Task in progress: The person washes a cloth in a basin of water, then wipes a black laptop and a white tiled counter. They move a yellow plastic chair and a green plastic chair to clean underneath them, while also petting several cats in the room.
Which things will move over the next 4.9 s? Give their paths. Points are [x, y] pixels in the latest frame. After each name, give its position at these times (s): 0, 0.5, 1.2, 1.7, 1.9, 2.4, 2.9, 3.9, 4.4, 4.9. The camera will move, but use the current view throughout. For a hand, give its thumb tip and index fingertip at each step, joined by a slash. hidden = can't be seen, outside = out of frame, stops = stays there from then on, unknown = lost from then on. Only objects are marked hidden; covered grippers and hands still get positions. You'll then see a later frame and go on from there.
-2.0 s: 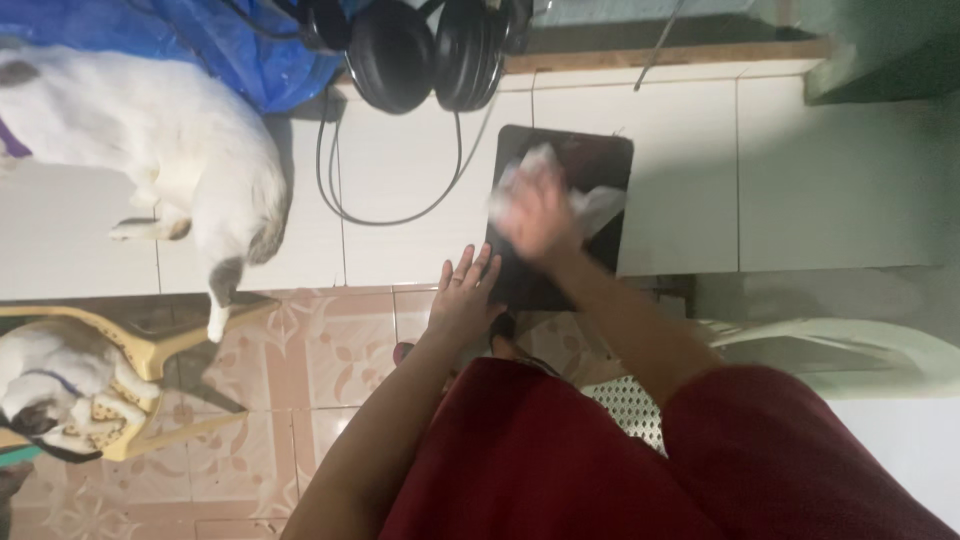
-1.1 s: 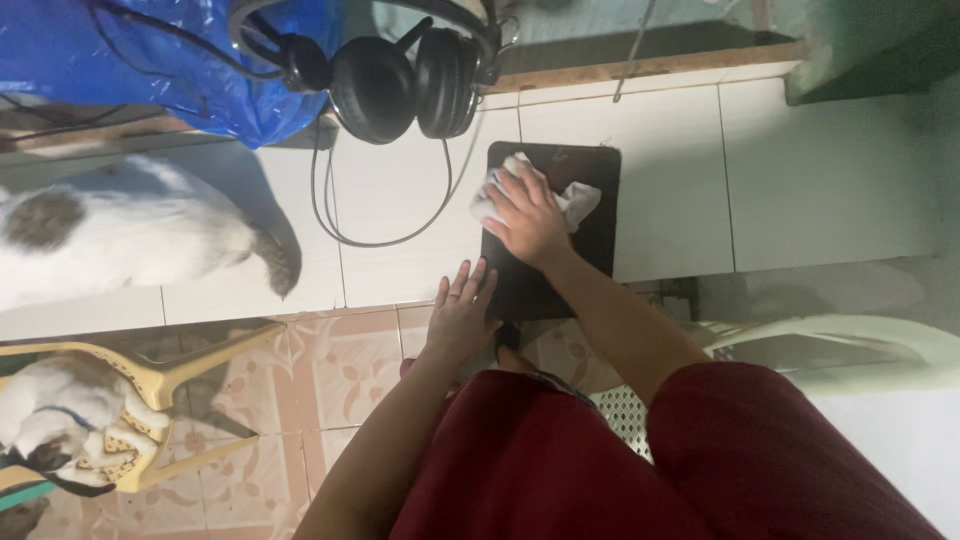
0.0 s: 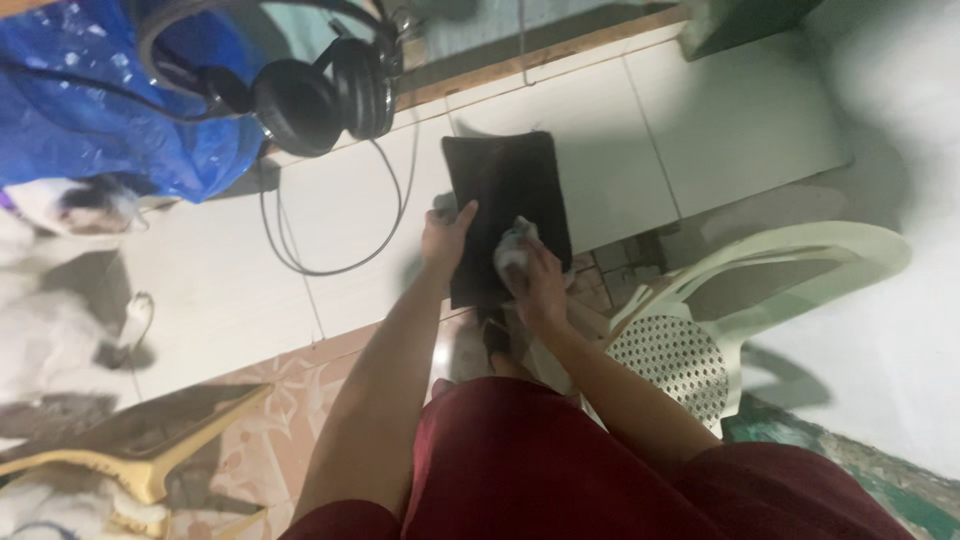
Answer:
white cleaning cloth: [518, 249] [604, 252] [373, 256] [440, 194] [434, 235] [373, 237] [471, 309] [487, 248] [609, 318] [299, 446]
black mouse pad: [507, 214] [490, 189] [419, 229] [402, 245] [405, 242] [412, 248] [413, 256] [302, 488] [288, 510] outside
left hand: [473, 206]/[443, 213] [451, 190]/[436, 181] [370, 281]/[308, 276] [366, 301]/[295, 287] [367, 301]/[296, 288] [364, 307]/[293, 293] [344, 294]/[321, 295] outside outside outside
right hand: [513, 267]/[522, 240] [603, 258]/[606, 242] [383, 287]/[381, 251] [429, 206]/[446, 174] [434, 257]/[442, 219] [364, 242]/[366, 205] [470, 314]/[486, 284] [479, 270]/[473, 242] [559, 302]/[571, 275] [348, 439]/[321, 401]

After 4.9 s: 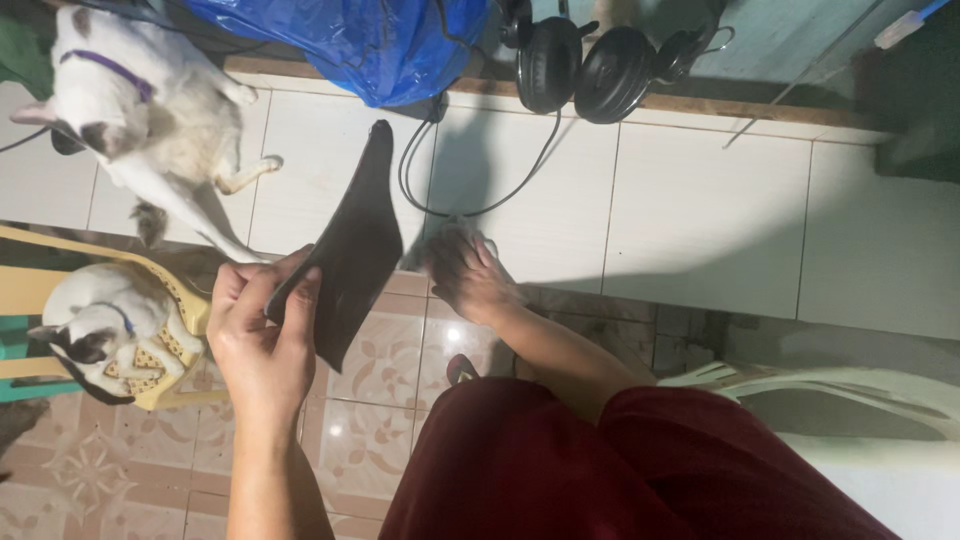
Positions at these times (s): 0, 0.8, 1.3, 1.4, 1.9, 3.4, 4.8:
white cleaning cloth: [447, 240] [793, 503] [793, 503] [793, 503] [615, 271] [400, 386] outside
black mouse pad: [353, 247] [576, 262] outside outside outside outside hidden
left hand: [311, 276]/[301, 256] [575, 246]/[577, 210] outside outside [480, 199]/[462, 172] [286, 460]/[275, 440] outside
right hand: [447, 288]/[440, 249] [641, 259]/[655, 191] outside outside [594, 279]/[609, 248] [406, 410]/[406, 396] outside

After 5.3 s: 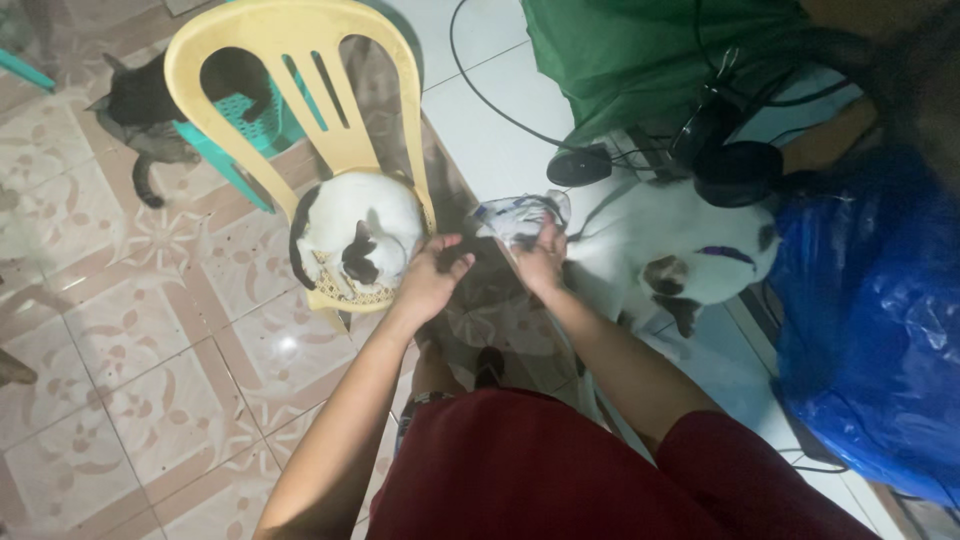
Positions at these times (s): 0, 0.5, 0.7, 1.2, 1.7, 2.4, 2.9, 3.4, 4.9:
white cleaning cloth: [521, 218] [514, 162] [554, 160] [548, 129] [513, 117] [517, 176] [480, 108] [550, 199] [519, 196]
black wired computer mouse: [579, 165] [603, 161] [650, 176] [630, 180] stops
left hand: [469, 256]/[454, 236] [446, 231]/[441, 224] [426, 219]/[421, 212] [391, 138]/[389, 125] [389, 85]/[386, 74] [395, 157]/[394, 146] [405, 213]/[402, 202] [420, 244]/[418, 232] [400, 329]/[392, 321]
right hand: [514, 239]/[549, 209] [518, 157]/[536, 132] [561, 150]/[586, 133] [550, 116]/[575, 107] [503, 120]/[531, 98] [492, 189]/[512, 164] [469, 122]/[484, 95] [531, 198]/[558, 176] [524, 202]/[525, 181]

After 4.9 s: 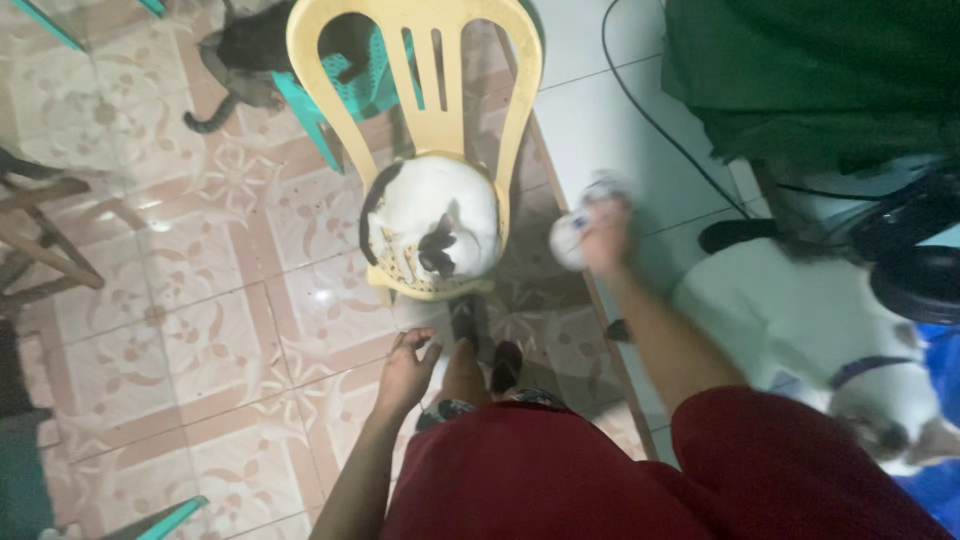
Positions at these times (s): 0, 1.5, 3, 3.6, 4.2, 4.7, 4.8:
white cleaning cloth: [588, 225] outside outside outside outside outside outside
left hand: [438, 344]/[430, 333] outside outside outside outside outside outside
right hand: [587, 228]/[592, 207] [67, 496]/[75, 477] outside outside outside outside outside

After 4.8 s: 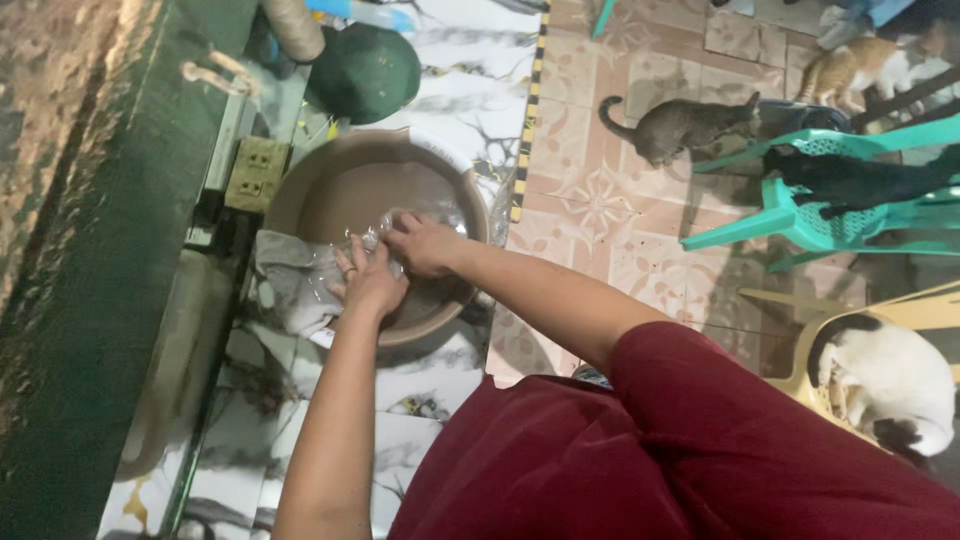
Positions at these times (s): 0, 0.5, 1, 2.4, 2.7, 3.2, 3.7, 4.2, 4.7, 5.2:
white cleaning cloth: [322, 273] [338, 279] [357, 279] [400, 209] [376, 210] [404, 248] [681, 322] outside outside outside
left hand: [406, 276]/[382, 240] [422, 282]/[402, 242] [414, 298]/[396, 250] [422, 194]/[420, 194] [390, 188]/[391, 199] [399, 211]/[383, 202] [680, 289]/[667, 268] outside outside outside
right hand: [406, 264]/[380, 233] [428, 241]/[428, 233] [421, 275]/[404, 257] [387, 254]/[383, 243] [391, 258]/[392, 239] [403, 290]/[412, 234] [657, 320]/[656, 308] outside outside outside

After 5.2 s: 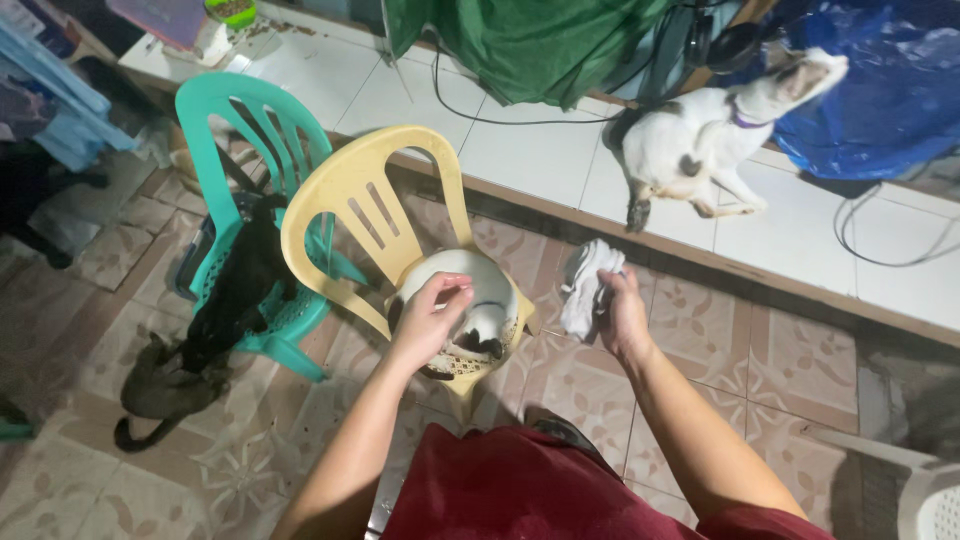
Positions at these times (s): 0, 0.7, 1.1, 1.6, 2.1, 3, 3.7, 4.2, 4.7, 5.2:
white cleaning cloth: [588, 288] [549, 212] [549, 212] [549, 212] [566, 192] [618, 22] [585, 19] [511, 7] outside outside
left hand: [469, 293]/[467, 282] [483, 205]/[477, 202] [520, 208]/[514, 205] [579, 244]/[575, 244] [577, 258]/[571, 256] [571, 210]/[555, 197] [533, 176]/[523, 172] [523, 154]/[514, 152] [481, 78]/[477, 70] [412, 129]/[394, 110]
right hand: [603, 274]/[606, 258] [576, 213]/[586, 183] [576, 196]/[575, 177] [573, 241]/[572, 239] [564, 254]/[553, 250] [624, 151]/[611, 146] [561, 151]/[585, 123] [503, 115]/[498, 99] [559, 110]/[572, 89] [481, 114]/[493, 87]

